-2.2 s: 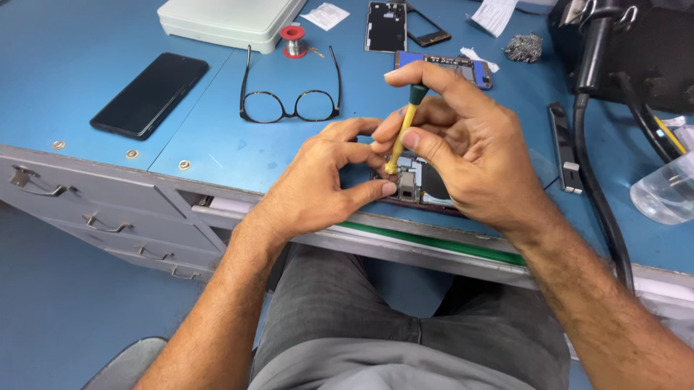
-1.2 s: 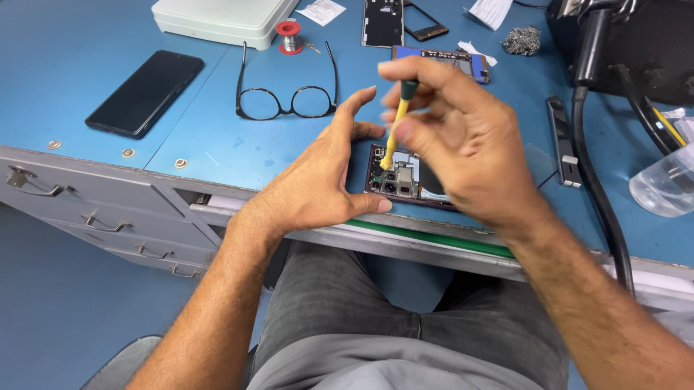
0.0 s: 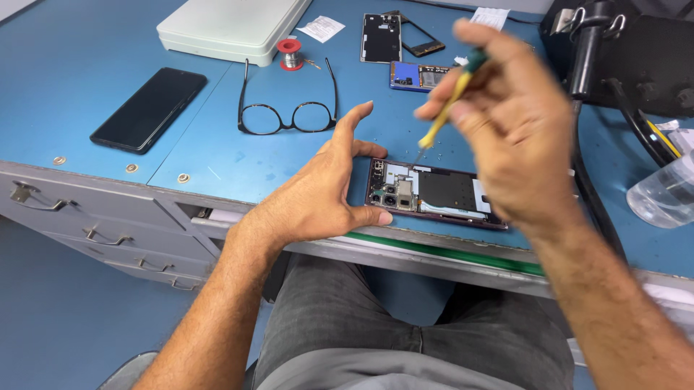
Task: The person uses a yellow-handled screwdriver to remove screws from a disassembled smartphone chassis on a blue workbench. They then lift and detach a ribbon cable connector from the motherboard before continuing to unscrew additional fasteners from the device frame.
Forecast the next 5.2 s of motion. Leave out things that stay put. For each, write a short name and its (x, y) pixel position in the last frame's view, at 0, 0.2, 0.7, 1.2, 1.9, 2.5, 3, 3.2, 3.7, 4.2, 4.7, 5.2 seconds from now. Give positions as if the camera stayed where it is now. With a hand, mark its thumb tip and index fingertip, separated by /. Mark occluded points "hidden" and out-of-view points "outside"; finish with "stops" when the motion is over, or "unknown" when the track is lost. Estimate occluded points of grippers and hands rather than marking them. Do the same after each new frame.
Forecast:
yellow screwdriver with green cap: (450, 104) (502, 92) (499, 121) stops
opened purple-framed smartphone: (436, 194) (436, 195) (438, 195) (437, 157) (457, 144) (430, 77) (402, 119) (417, 122) (426, 122) (428, 131) (431, 125) (435, 123)
black and grey charging coil flex assembly: (446, 190) (446, 190) (446, 190) hidden hidden hidden (405, 124) (421, 132) (430, 138) (434, 136) stops
small black phone speaker cover: hidden hidden hidden hidden hidden hidden (416, 58) (441, 58) (451, 58) (454, 65) (454, 62) (463, 59)
left hand: (390, 225)/(365, 101) (388, 227)/(361, 99) (387, 224)/(356, 78) (385, 138)/(337, 74) (335, 110)/(306, 73) (413, 68)/(416, 66) (347, 80)/(413, 84) (402, 107)/(420, 71) (423, 127)/(429, 68) (414, 114)/(436, 79) (427, 117)/(434, 75) (433, 114)/(442, 72)
right hand: (452, 107)/(460, 42) (511, 88)/(524, 56) (492, 202)/(476, 164) (460, 174)/(461, 151) (473, 133)/(469, 136) (435, 104)/(457, 107) (460, 100)/(463, 94) (449, 92)/(451, 84) (450, 91)/(448, 81) (452, 89)/(446, 81) (467, 71)/(457, 86) (459, 83)/(454, 77)

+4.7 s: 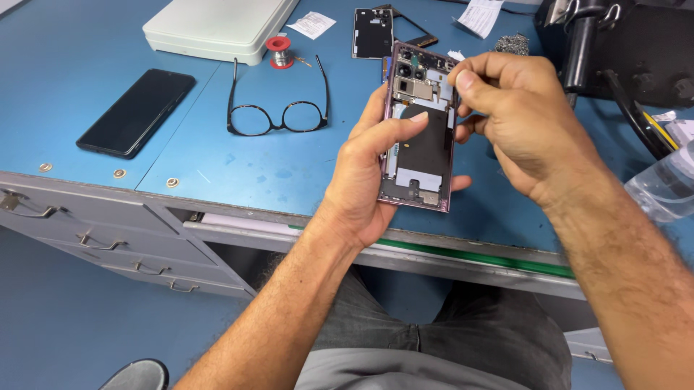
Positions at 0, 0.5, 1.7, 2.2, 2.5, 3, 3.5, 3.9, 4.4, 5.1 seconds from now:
opened purple-framed smartphone: (420, 128) (424, 126) (417, 110) (411, 113) (409, 113) (396, 122) (377, 114) (390, 102) (399, 106) (397, 115)
black and grey charging coil flex assembly: (424, 143) (425, 142) (417, 121) (412, 134) (410, 130) (409, 125) (412, 188) (407, 202) (411, 207) (416, 211)
small black phone speaker cover: (440, 63) (449, 60) (444, 45) (435, 45) (432, 47) (406, 55) (381, 52) (400, 36) (414, 51) (410, 61)
left hand: (415, 120)/(422, 76) (420, 118)/(429, 73) (429, 131)/(406, 54) (411, 115)/(404, 56) (370, 89)/(402, 59) (351, 92)/(404, 81) (359, 85)/(373, 79) (373, 83)/(386, 51) (387, 91)/(400, 60) (375, 96)/(396, 69)
right hand: (455, 70)/(445, 86) (447, 84)/(441, 78) (464, 78)/(451, 80) (458, 80)/(453, 79) (460, 82)/(447, 77) (457, 80)/(467, 60) (493, 150)/(490, 160) (387, 191)/(395, 150) (392, 193)/(406, 164) (391, 198)/(407, 172)

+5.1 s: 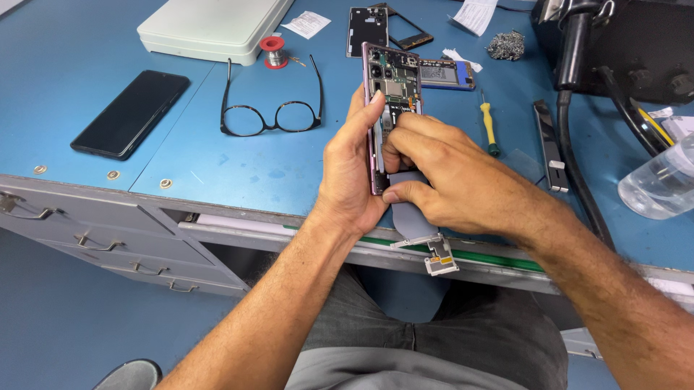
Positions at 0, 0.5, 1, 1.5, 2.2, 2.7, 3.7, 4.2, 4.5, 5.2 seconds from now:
opened purple-framed smartphone: (394, 115) (396, 119) (373, 124) (377, 115) (370, 107) (377, 108) (423, 129) (429, 138) (439, 152) (452, 154)
black and grey charging coil flex assembly: (412, 212) (395, 226) (495, 179) (503, 128) stops
small black phone speaker cover: (407, 61) (412, 69) (373, 65) (373, 52) (342, 42) (352, 41) (435, 56) (452, 66) (462, 77) (459, 81)
left hand: (371, 97)/(392, 69) (378, 102)/(393, 77) (356, 110)/(366, 88) (384, 123)/(367, 74) (387, 124)/(378, 79) (398, 125)/(391, 80) (441, 149)/(441, 104) (446, 154)/(449, 117) (463, 163)/(460, 124) (475, 163)/(470, 124)
right hand: (389, 199)/(404, 172) (383, 195)/(401, 182) (492, 145)/(488, 135) (423, 157)/(424, 151) (433, 152)/(430, 139) (450, 142)/(444, 137) (446, 108)/(445, 95) (470, 89)/(473, 76) (472, 93)/(470, 80) (464, 99)/(470, 86)

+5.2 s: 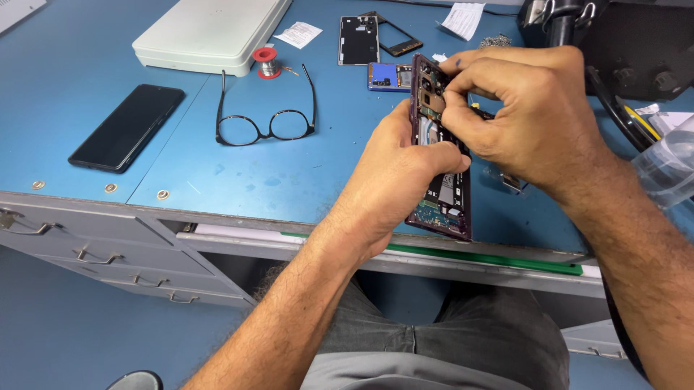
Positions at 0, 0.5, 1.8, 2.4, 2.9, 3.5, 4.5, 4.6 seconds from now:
opened purple-framed smartphone: (439, 149) (425, 164) (428, 173) (418, 177) (420, 177) (423, 183) (415, 164) (417, 162)
small black phone speaker cover: (444, 78) (446, 102) (447, 115) (481, 107) hidden hidden (479, 107) (479, 107)
left hand: (461, 158)/(456, 120) (433, 164)/(438, 139) (432, 166)/(446, 159) (417, 181)/(437, 148) (428, 180)/(439, 152) (431, 174)/(432, 158) (425, 178)/(426, 119) (430, 179)/(428, 121)
right hand: (449, 96)/(455, 83) (454, 101)/(449, 87) (461, 122)/(454, 106) (483, 86)/(477, 76) (455, 118)/(456, 104) (439, 132)/(440, 116) (455, 148)/(454, 135) (457, 149)/(456, 135)

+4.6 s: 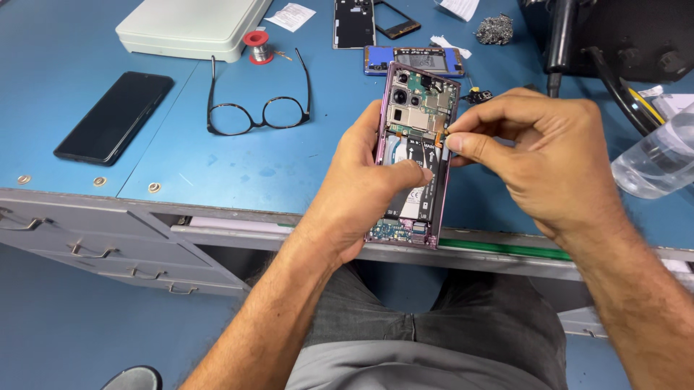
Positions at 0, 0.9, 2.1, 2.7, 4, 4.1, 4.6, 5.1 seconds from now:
opened purple-framed smartphone: (413, 156) (427, 161) (406, 202) (410, 204) (366, 120) (363, 121) (348, 120) (335, 155)
left hand: (427, 174)/(424, 112) (436, 185)/(437, 126) (413, 207)/(446, 164) (420, 214)/(445, 167) (383, 136)/(364, 93) (376, 131)/(359, 92) (343, 126)/(339, 81) (362, 172)/(346, 119)
right hand: (455, 141)/(454, 126) (462, 150)/(464, 144) (485, 166)/(464, 157) (478, 169)/(474, 169) (409, 180)/(408, 174) (411, 178)/(410, 174) (478, 152)/(483, 134) (541, 120)/(543, 115)

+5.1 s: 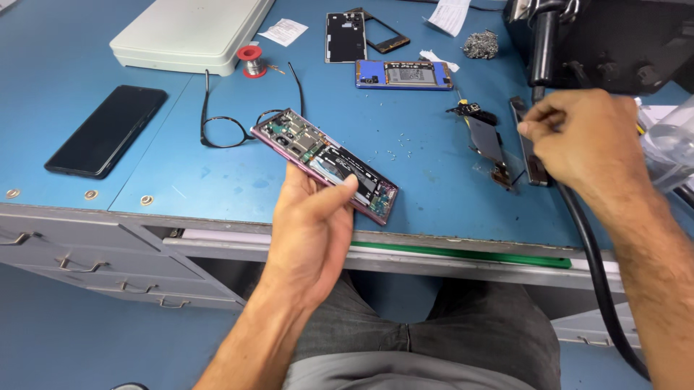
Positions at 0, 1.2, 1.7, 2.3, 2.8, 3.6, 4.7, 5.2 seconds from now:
yellow screwdriver with green cap: (465, 115) (510, 44) (468, 102) (435, 123) (422, 137) (417, 136) (431, 125) (486, 113)
opened purple-framed smartphone: (326, 165) (345, 194) (333, 199) stops
left hand: (353, 181)/(337, 130) (350, 206)/(369, 218) (359, 165)/(360, 105) (379, 209)/(371, 113) (387, 182)/(370, 107) (404, 188)/(377, 90) (392, 194)/(383, 85) (407, 200)/(401, 101)
right hand: (525, 129)/(527, 125) (515, 79)/(508, 53) (458, 117)/(439, 120) (431, 135)/(440, 71) (396, 151)/(414, 101) (417, 139)/(405, 91) (442, 124)/(442, 59) (499, 110)/(517, 62)

